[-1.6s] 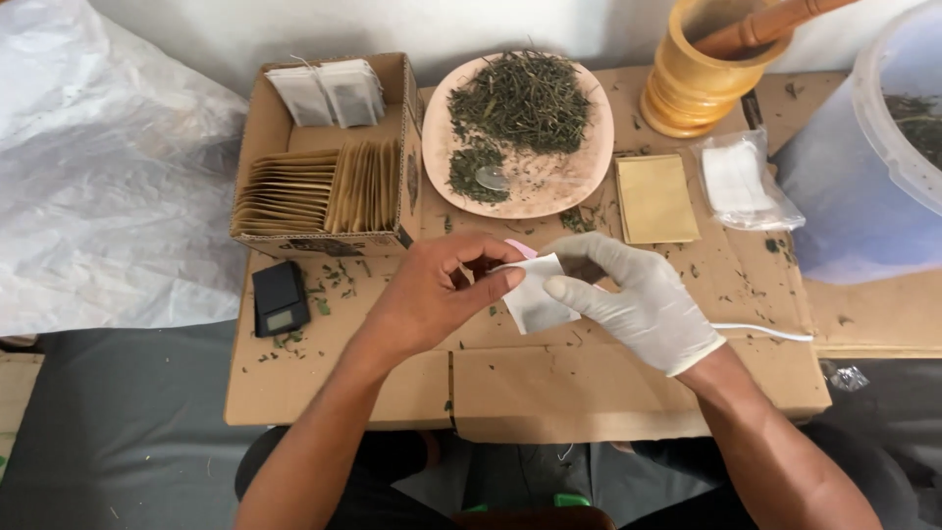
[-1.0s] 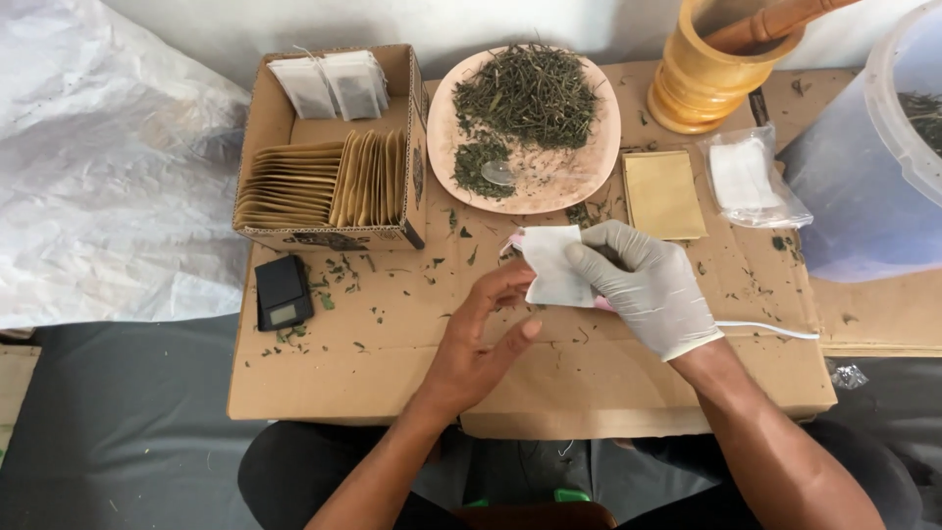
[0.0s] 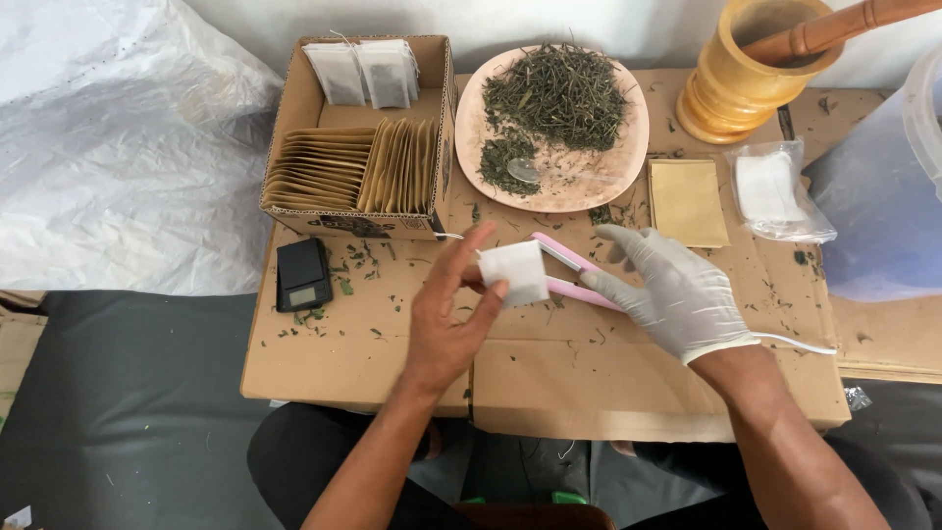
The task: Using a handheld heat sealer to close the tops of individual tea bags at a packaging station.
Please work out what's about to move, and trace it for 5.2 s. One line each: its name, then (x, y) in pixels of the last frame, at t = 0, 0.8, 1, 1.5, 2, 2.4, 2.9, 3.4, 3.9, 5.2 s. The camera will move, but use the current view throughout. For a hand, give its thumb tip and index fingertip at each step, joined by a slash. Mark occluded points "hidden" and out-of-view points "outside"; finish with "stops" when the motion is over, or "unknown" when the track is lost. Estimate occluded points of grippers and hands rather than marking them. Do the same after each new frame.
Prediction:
white filled tea bag: (514, 274) (509, 281) (535, 300) (556, 313) (561, 315) (561, 329) (562, 331) (562, 334) hidden hidden
pink handheld heat sealer: (587, 280) (636, 269) (627, 292) (589, 310) (586, 313) (586, 312) (584, 311) (575, 316) (571, 313) (562, 308)
left hand: (504, 285)/(482, 226) (495, 291)/(490, 237) (521, 309)/(520, 259) (534, 318)/(545, 279) (542, 321)/(552, 281) (543, 321)/(551, 279) (546, 323)/(552, 280) (549, 333)/(548, 284) (544, 334)/(544, 292) (540, 325)/(540, 288)
right hand: (588, 274)/(604, 235) (647, 301)/(633, 262) (625, 325)/(614, 276) (594, 338)/(586, 289) (596, 335)/(584, 292) (593, 335)/(581, 293) (584, 333)/(574, 291) (586, 335)/(569, 292) (581, 331)/(566, 279) (564, 326)/(556, 291)

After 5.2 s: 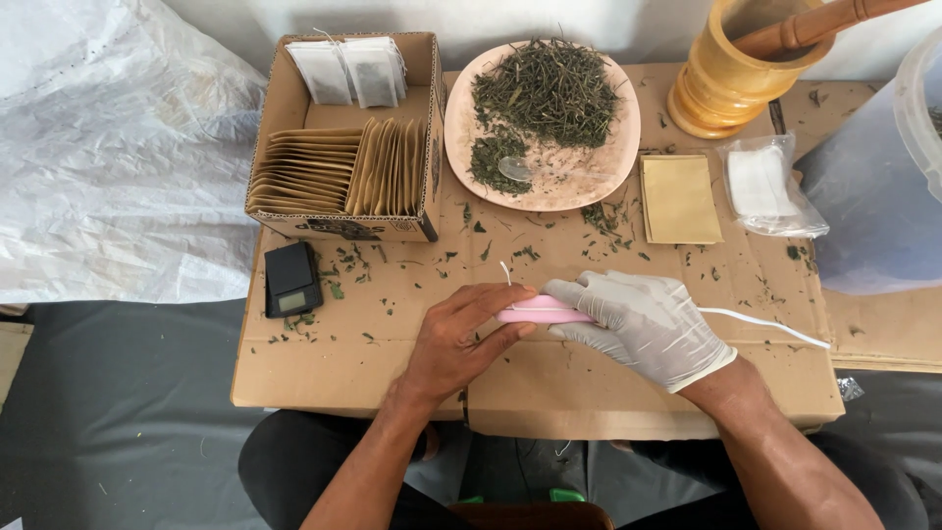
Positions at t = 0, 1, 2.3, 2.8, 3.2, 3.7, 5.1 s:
pink handheld heat sealer: (555, 309) (560, 278) (542, 272) stops
left hand: (533, 327)/(533, 289) (520, 302)/(515, 269) (515, 297)/(509, 287) (511, 297)/(509, 287) (511, 293)/(509, 286) stops
right hand: (557, 327)/(549, 291) (559, 304)/(561, 260) (544, 293)/(532, 273) (552, 289)/(537, 271) (550, 289)/(534, 269) (547, 295)/(534, 272) (535, 297)/(542, 262)

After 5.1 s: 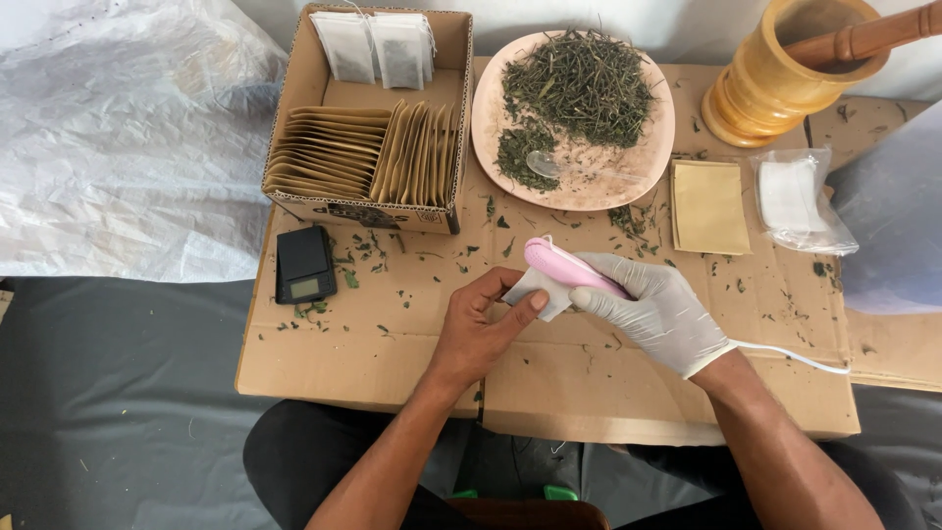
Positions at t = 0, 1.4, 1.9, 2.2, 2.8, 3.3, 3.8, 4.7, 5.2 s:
white filled tea bag: (540, 293) (540, 294) (540, 295) (541, 295) (542, 296) (541, 295) (540, 294) (541, 291) (525, 264)
left hand: (549, 293)/(545, 289) (548, 294)/(543, 291) (552, 294)/(546, 292) (554, 296)/(546, 295) (551, 294)/(546, 294) (551, 293)/(546, 294) (552, 292)/(548, 292) (547, 286)/(548, 286) (524, 273)/(525, 273)
right hand: (565, 298)/(570, 262) (571, 298)/(577, 261) (571, 300)/(578, 260) (567, 297)/(574, 258) (566, 297)/(576, 254) (568, 296)/(576, 254) (571, 295)/(581, 255) (568, 295)/(577, 253) (580, 291)/(588, 229)

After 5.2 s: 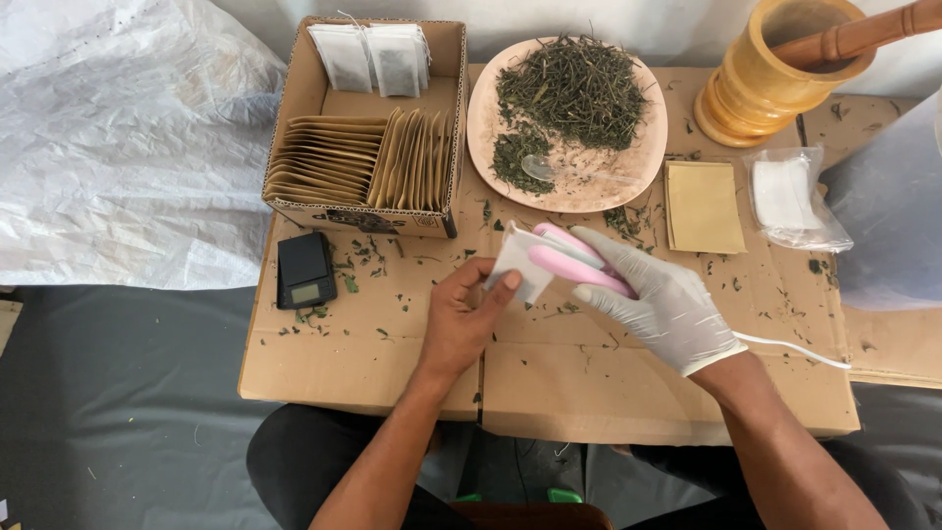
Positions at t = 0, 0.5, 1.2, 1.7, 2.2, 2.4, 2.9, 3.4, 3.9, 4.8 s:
white filled tea bag: (520, 265) (485, 239) (502, 250) (508, 253) (515, 259) (514, 258) (514, 259) (520, 262) (563, 322) (565, 311)
pink handheld heat sealer: (583, 262) (587, 269) (608, 291) stops
brown kraft paper pouch: (705, 208) (705, 208) (705, 208) (705, 208) (709, 210) (719, 214) (741, 194) (806, 158) (515, 325) (557, 315)
left hand: (519, 274)/(520, 274) (478, 252)/(484, 249) (493, 261)/(498, 259) (498, 266)/(503, 263) (506, 273)/(510, 272) (507, 274)/(510, 271) (506, 276)/(510, 273) (506, 283)/(515, 272) (542, 339)/(544, 321) (551, 328)/(563, 306)
right hand: (575, 291)/(581, 229) (579, 297)/(576, 246) (650, 265)/(655, 225) (716, 263)/(712, 230) (722, 245)/(722, 241) (715, 266)/(721, 255) (786, 205)/(771, 232) (874, 163)/(855, 152) (589, 275)/(590, 262) (591, 303)/(563, 264)

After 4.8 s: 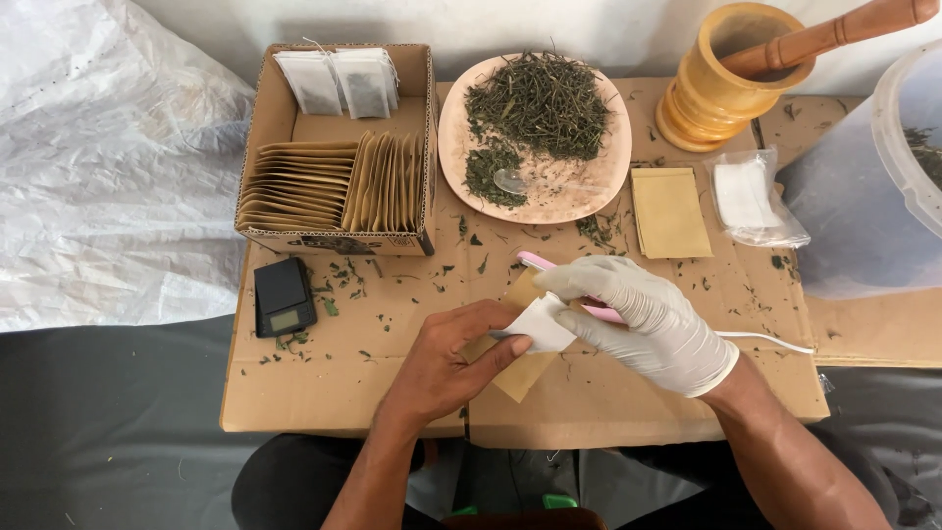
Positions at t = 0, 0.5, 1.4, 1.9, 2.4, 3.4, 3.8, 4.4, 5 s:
white filled tea bag: (540, 325) (561, 318) (541, 304) (565, 373) (571, 378) (581, 386) hidden hidden hidden
brown kraft paper pouch: (523, 339) (504, 316) (500, 307) (531, 346) (522, 372) (541, 356) (544, 366) (546, 372) (551, 370)
left hand: (527, 343)/(538, 321) (514, 332)/(517, 315) (533, 327)/(510, 324) (520, 323)/(512, 335) (525, 326)/(505, 345) (570, 389)/(559, 300) (575, 407)/(572, 319) (579, 422)/(578, 316) (582, 415)/(574, 315)
right hand: (564, 316)/(535, 279) (601, 302)/(571, 307) (540, 322)/(550, 321) (524, 341)/(543, 341) (536, 362)/(544, 357) (581, 345)/(593, 344) (561, 352)/(575, 362) (554, 371)/(558, 365) (549, 369)/(546, 362)

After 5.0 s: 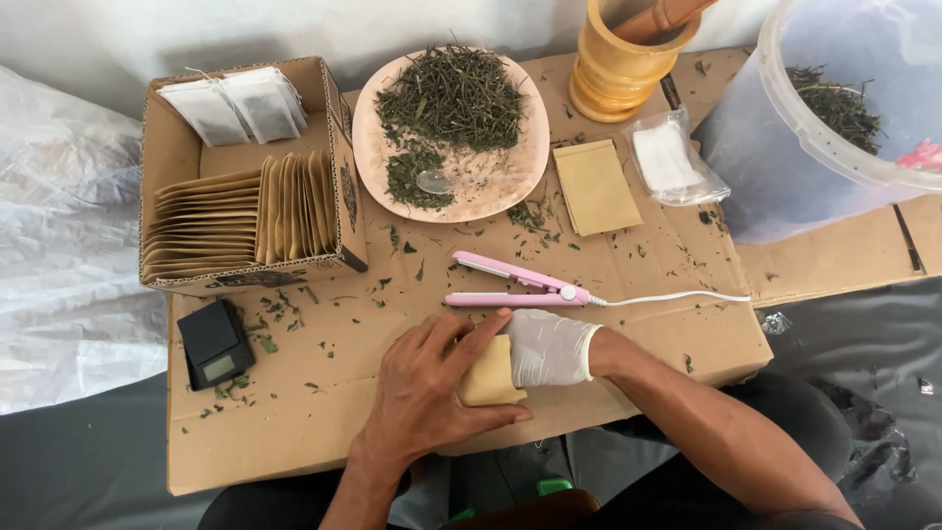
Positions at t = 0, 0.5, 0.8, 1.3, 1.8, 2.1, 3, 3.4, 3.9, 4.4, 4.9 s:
white filled tea bag: hidden hidden (521, 301) (501, 318) (486, 315) (464, 309) (474, 305) (460, 318) stops
brown kraft paper pouch: (490, 372) (457, 349) (458, 343) (468, 349) (463, 345) (454, 332) (449, 329) (439, 331) (437, 330) (429, 333) (429, 331)
left hand: (531, 411)/(505, 313) (493, 371)/(456, 296) (499, 366)/(453, 287) (511, 377)/(465, 293) (509, 372)/(455, 286) (497, 353)/(437, 281) (491, 338)/(432, 274) (485, 335)/(431, 280) (479, 330)/(431, 304) (472, 329)/(426, 314) (470, 327)/(420, 308)
right hand: (506, 366)/(503, 359) (491, 330)/(479, 319) (546, 291)/(533, 282) (518, 304)/(499, 296) (499, 304)/(486, 299) (481, 318)/(454, 310) (470, 325)/(462, 302) (461, 340)/(441, 322) (460, 341)/(439, 310) (445, 338)/(457, 315) (454, 335)/(443, 276)

